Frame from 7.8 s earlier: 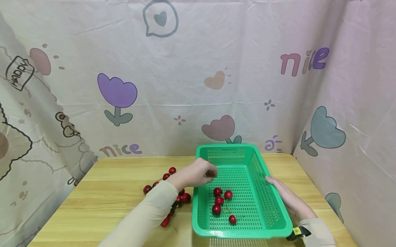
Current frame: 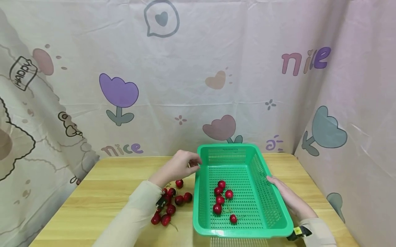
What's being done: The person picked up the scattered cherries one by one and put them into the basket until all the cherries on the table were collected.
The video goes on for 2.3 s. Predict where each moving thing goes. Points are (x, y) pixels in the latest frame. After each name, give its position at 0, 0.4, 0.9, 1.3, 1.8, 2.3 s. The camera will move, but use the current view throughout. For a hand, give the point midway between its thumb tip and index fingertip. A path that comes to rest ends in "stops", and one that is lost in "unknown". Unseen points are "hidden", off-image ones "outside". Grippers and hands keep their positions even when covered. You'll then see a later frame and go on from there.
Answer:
left hand: (196, 169) (180, 175) (167, 188) (162, 197) (160, 197) (155, 195)

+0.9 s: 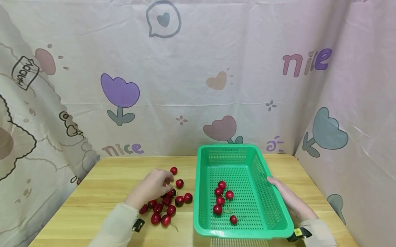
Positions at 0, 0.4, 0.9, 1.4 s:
left hand: (167, 188) (162, 197) (160, 197) (156, 195)

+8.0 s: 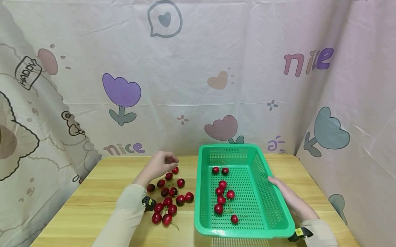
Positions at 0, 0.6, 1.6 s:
left hand: (173, 166) (160, 175) (139, 188)

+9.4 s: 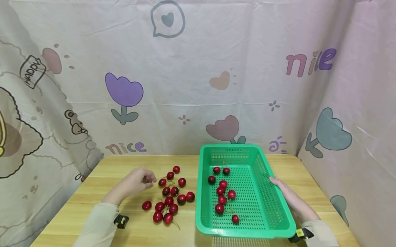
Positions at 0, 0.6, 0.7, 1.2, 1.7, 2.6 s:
red cherry: (147, 205) (147, 205) (147, 205) (147, 205) (147, 207) (152, 195)
left hand: (148, 187) (135, 205) (134, 206) (131, 213) (131, 211) (140, 196)

